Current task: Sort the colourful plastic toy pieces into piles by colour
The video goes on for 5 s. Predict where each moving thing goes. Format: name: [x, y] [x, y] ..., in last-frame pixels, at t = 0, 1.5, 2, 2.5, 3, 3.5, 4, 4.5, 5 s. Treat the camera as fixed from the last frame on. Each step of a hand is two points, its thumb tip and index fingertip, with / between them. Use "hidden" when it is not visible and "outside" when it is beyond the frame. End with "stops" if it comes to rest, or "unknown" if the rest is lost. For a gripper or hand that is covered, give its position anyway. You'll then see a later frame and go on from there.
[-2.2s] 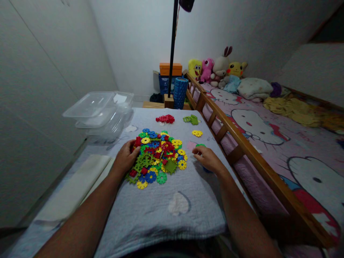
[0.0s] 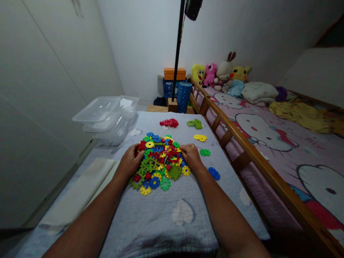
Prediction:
yellow flower disc: [180, 150] [204, 137] [203, 138] hidden hidden hidden hidden hidden hidden
red plastic piece: hidden hidden [174, 154] [175, 152] [176, 129] [175, 125] hidden hidden hidden
red plastic piece: hidden hidden hidden hidden hidden hidden [169, 142] [172, 144] [174, 126]
right hand: [182, 152]/[177, 149] [203, 138]/[202, 134] [178, 159]/[178, 157] [178, 156]/[177, 154] [180, 128]/[179, 127] [174, 123]/[176, 122] [167, 139]/[166, 138] [174, 144]/[172, 144] [173, 128]/[176, 126]

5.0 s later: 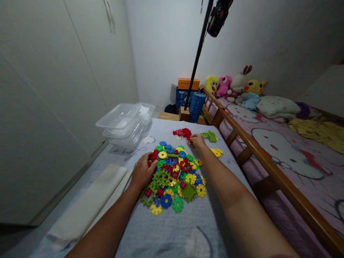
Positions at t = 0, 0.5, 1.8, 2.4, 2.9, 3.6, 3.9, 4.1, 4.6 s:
red square piece: [154, 155] [154, 155] [154, 155] [153, 152] [183, 136] [182, 134] [181, 135] hidden hidden
left hand: [156, 160]/[155, 155] [156, 160]/[155, 154] [148, 158]/[147, 151] [146, 158]/[147, 152] [149, 159]/[148, 152] [151, 159]/[149, 152] stops
right hand: [187, 139]/[191, 137] [184, 137]/[185, 134] [169, 152]/[165, 152] [157, 151]/[152, 150] [186, 140]/[184, 139] [186, 137]/[183, 135] [186, 139]/[184, 136] [186, 146]/[185, 144] [178, 155]/[173, 148]

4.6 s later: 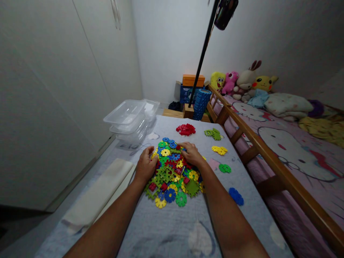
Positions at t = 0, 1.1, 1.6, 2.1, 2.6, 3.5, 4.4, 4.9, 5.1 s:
small red piece: [179, 148] [194, 136] [196, 137] hidden hidden hidden hidden hidden hidden
blue flower disc: [187, 151] [187, 151] [187, 151] [186, 152] [188, 148] [228, 165] [231, 179] [232, 189] [232, 189]
green flower disc: hidden hidden hidden hidden hidden [194, 156] [194, 156] [188, 151] [192, 152]
right hand: [182, 151]/[177, 145] [194, 137]/[195, 137] [195, 137]/[196, 135] [189, 153]/[187, 150] [190, 149]/[191, 148] [230, 164]/[230, 162] [205, 163]/[201, 163] [187, 152]/[190, 153] [191, 152]/[191, 152]

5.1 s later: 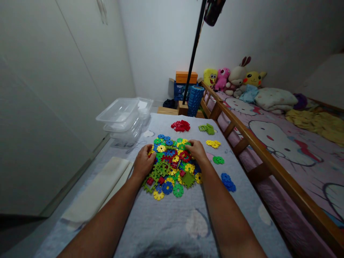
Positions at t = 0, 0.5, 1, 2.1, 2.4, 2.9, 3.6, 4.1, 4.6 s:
green flower disc: [187, 146] [220, 155] [219, 159] [219, 160] [219, 160] hidden hidden hidden hidden
olive green solid square piece: [188, 179] [188, 179] [188, 179] [187, 180] [189, 176] [195, 146] [208, 128] [207, 127] hidden
right hand: [186, 146]/[186, 147] [220, 152]/[220, 150] [219, 154]/[220, 154] [188, 175]/[194, 176] [191, 171]/[195, 171] [198, 145]/[202, 145] [211, 128]/[210, 126] [209, 131]/[207, 126] [183, 148]/[181, 146]

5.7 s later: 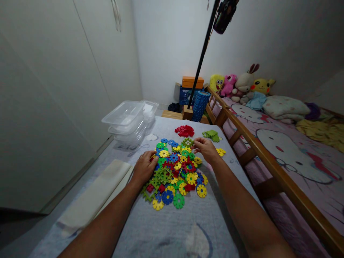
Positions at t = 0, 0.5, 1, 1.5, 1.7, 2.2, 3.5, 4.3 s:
olive green lattice piece: [188, 143] [198, 141] [207, 139] [215, 138] hidden hidden hidden hidden
olive green lattice piece: hidden hidden hidden hidden [181, 151] [181, 146] [212, 135] hidden

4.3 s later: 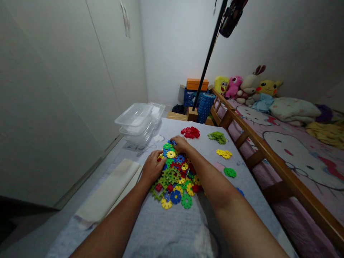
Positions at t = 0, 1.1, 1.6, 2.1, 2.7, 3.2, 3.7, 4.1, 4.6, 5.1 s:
blue flower disc: [173, 142] [239, 195] hidden hidden hidden hidden hidden hidden hidden hidden
blue flower disc: hidden hidden hidden [200, 168] [202, 169] [233, 181] [246, 194] stops
left hand: [164, 158]/[164, 153] [170, 162]/[168, 154] [173, 164]/[169, 155] [171, 163]/[169, 155] stops
right hand: [175, 147]/[169, 142] [201, 180]/[204, 168] [192, 173]/[194, 159] [200, 172]/[197, 162] [202, 171]/[198, 168] [234, 176]/[232, 176] [248, 188]/[247, 189] [216, 175]/[212, 172] [202, 172]/[198, 169] [204, 171]/[200, 169]

